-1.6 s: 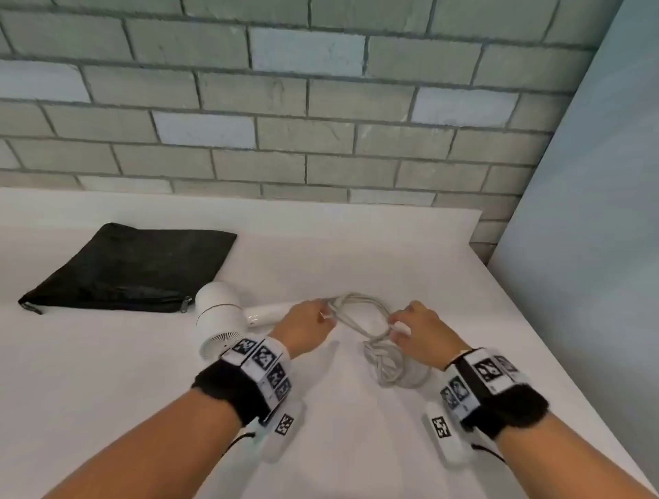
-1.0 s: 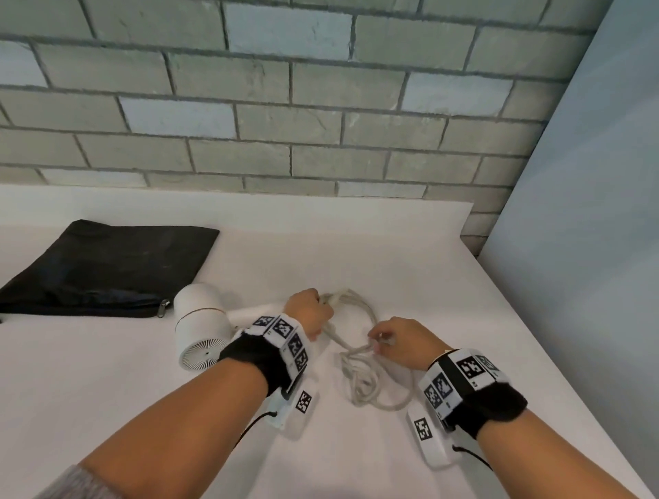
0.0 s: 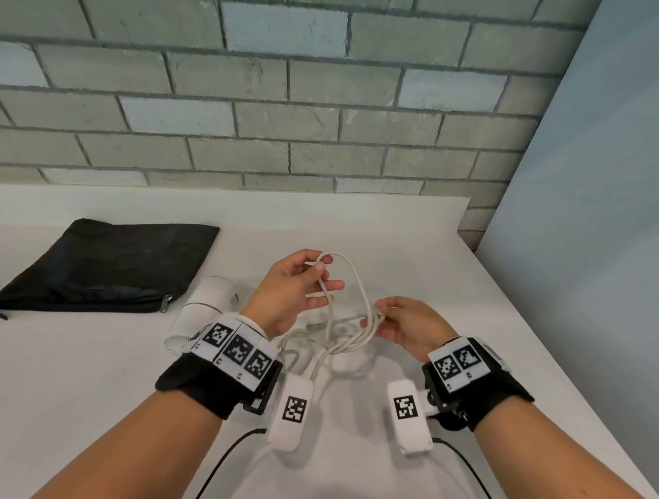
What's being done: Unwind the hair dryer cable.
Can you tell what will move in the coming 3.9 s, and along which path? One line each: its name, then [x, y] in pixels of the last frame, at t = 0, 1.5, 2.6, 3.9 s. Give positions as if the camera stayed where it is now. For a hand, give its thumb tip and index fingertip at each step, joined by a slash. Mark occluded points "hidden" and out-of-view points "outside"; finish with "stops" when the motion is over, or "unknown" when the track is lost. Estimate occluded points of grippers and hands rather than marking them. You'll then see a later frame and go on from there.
light grey hair dryer cord: [338, 324] [362, 268] [374, 297] [381, 237]
left hand: [322, 263]/[333, 263] [315, 241]/[316, 264] [288, 215]/[303, 218] [366, 237]/[372, 244]
right hand: [379, 304]/[371, 303] [492, 230]/[474, 233] [412, 290]/[400, 291] [416, 220]/[421, 205]

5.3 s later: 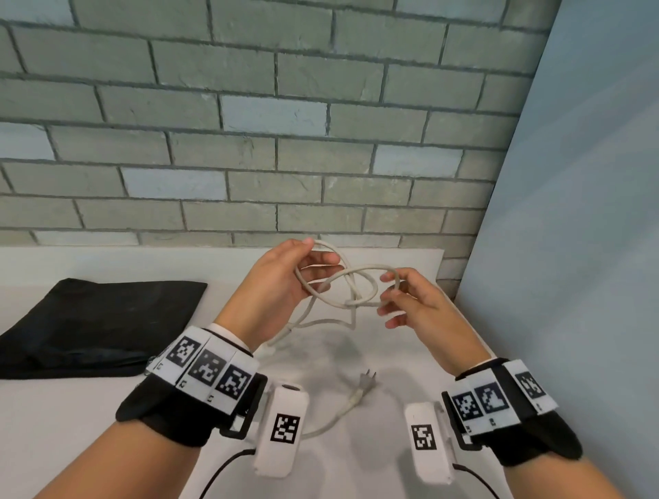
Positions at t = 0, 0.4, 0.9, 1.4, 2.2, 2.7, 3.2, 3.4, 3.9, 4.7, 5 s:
light grey hair dryer cord: [348, 290] [341, 279] [355, 301] [320, 298] [317, 301] [325, 316] [314, 312] [310, 312] [319, 319] [324, 320] [331, 311]
left hand: [309, 238]/[319, 249] [312, 247]/[335, 265] [347, 270]/[343, 278] [281, 255]/[288, 266] [291, 277]/[296, 273] [317, 301]/[322, 284] [301, 287]/[295, 300] [290, 279]/[291, 293] [315, 291]/[304, 293] [315, 296]/[319, 290] [312, 299]/[318, 291]
right hand: [390, 289]/[380, 275] [348, 285]/[349, 287] [373, 282]/[368, 272] [347, 297]/[343, 271] [407, 292]/[406, 282] [332, 302]/[326, 270] [445, 207]/[435, 231] [484, 219]/[467, 235] [356, 296]/[350, 268] [376, 309]/[366, 325] [363, 303]/[348, 313]

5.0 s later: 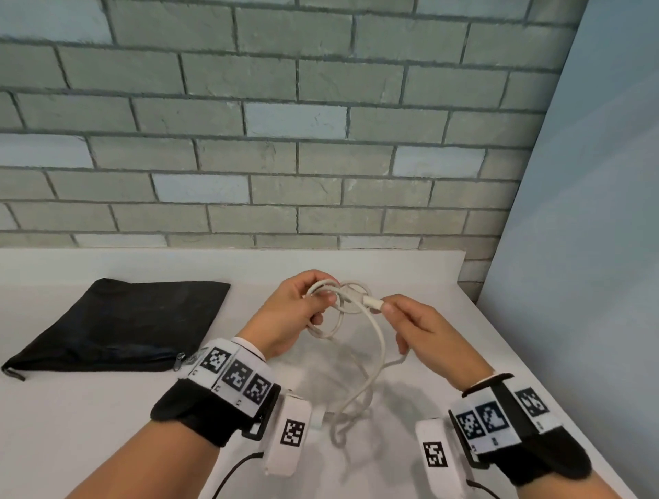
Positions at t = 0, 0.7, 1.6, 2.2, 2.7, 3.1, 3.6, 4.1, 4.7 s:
light grey hair dryer cord: [353, 311] [355, 311] [376, 300] [368, 319] [358, 316] [385, 309] [366, 328] [367, 307] [366, 300]
left hand: [334, 299]/[340, 291] [321, 290]/[335, 266] [350, 295]/[344, 297] [369, 301]/[352, 291] [353, 267]/[347, 283] [382, 304]/[368, 318] [374, 296]/[358, 311] [345, 298]/[343, 308] [327, 255]/[332, 272]
right hand: [385, 303]/[370, 313] [415, 347]/[412, 350] [431, 264]/[423, 264] [395, 291]/[352, 272] [369, 336]/[372, 327] [436, 257]/[426, 259] [366, 297]/[369, 286] [491, 261]/[477, 262] [396, 286]/[394, 269]

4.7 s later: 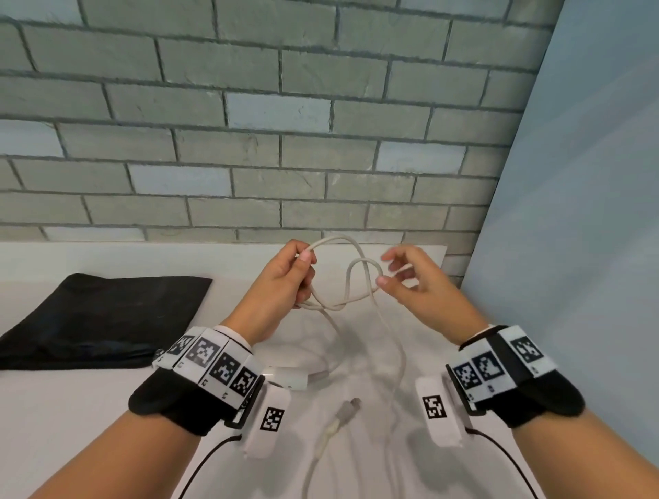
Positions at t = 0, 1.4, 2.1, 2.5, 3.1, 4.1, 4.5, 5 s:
light grey hair dryer cord: [347, 293] [314, 319] [350, 346] [331, 287] [368, 351] [371, 356] [378, 349] [348, 337]
left hand: [309, 248]/[313, 265] [215, 220]/[229, 224] [327, 244]/[326, 265] [164, 186]/[184, 196] [297, 319]/[302, 273] [314, 337]/[297, 344] [364, 391]/[369, 351] [344, 292]/[349, 301]
right hand: [377, 279]/[375, 262] [345, 329]/[352, 331] [340, 323]/[352, 329] [370, 324]/[372, 331] [372, 282]/[376, 308] [382, 265]/[388, 283] [395, 270]/[400, 263] [342, 313]/[345, 291]

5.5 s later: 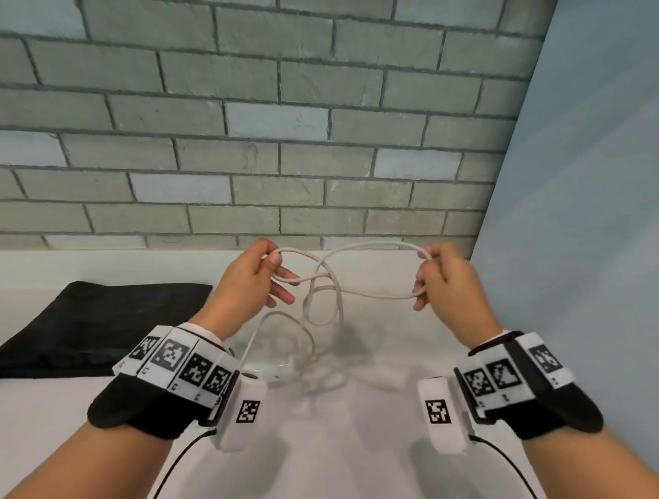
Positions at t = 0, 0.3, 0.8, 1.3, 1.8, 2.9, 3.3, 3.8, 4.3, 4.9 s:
white hair dryer: [266, 371] [266, 371] [266, 371] [266, 371] [266, 371] [252, 358] [230, 360] [155, 411] [155, 427] [215, 419]
light grey hair dryer cord: [327, 286] [324, 283] [337, 306] [328, 297] [330, 286] [323, 246] [370, 289] [305, 266] [295, 273] [303, 328]
left hand: [276, 250]/[282, 262] [237, 230]/[248, 240] [266, 217]/[277, 226] [294, 223]/[304, 234] [306, 216]/[312, 236] [225, 212]/[233, 228] [223, 198]/[225, 216] [242, 160]/[214, 177] [263, 171]/[276, 186] [249, 247]/[249, 272]
right hand: [431, 260]/[419, 256] [452, 303]/[445, 291] [457, 310]/[449, 306] [303, 299]/[350, 316] [291, 299]/[333, 287] [454, 144]/[451, 135] [471, 150]/[472, 130] [402, 236]/[363, 233] [293, 231]/[293, 226] [322, 371]/[348, 372]

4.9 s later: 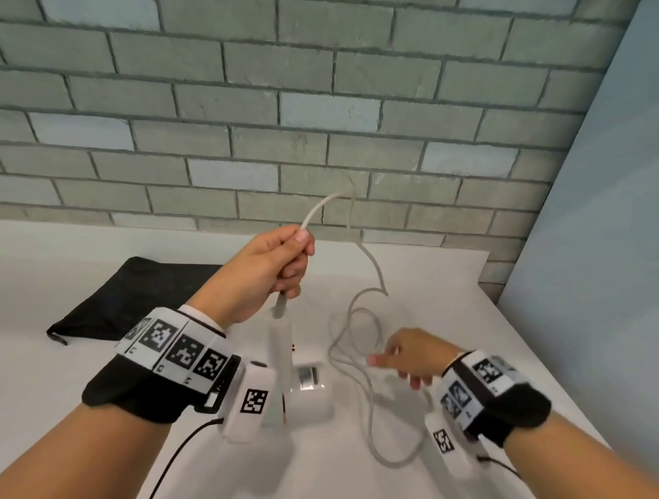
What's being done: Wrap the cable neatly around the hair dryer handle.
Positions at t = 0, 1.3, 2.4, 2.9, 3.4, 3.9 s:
white hair dryer: [293, 386] [311, 424] [304, 436] [295, 412] [299, 402] [309, 421]
light grey hair dryer cord: [358, 314] [353, 296] [329, 360] [341, 333] [365, 339] [344, 344]
left hand: [310, 232]/[310, 256] [329, 241]/[340, 247] [350, 261]/[354, 202] [345, 269]/[340, 230] [327, 243]/[356, 298] [325, 244]/[367, 231]
right hand: [365, 359]/[388, 363] [373, 408]/[362, 400] [330, 322]/[324, 322] [347, 337]/[340, 341] [358, 236]/[365, 239] [321, 251]/[313, 269]

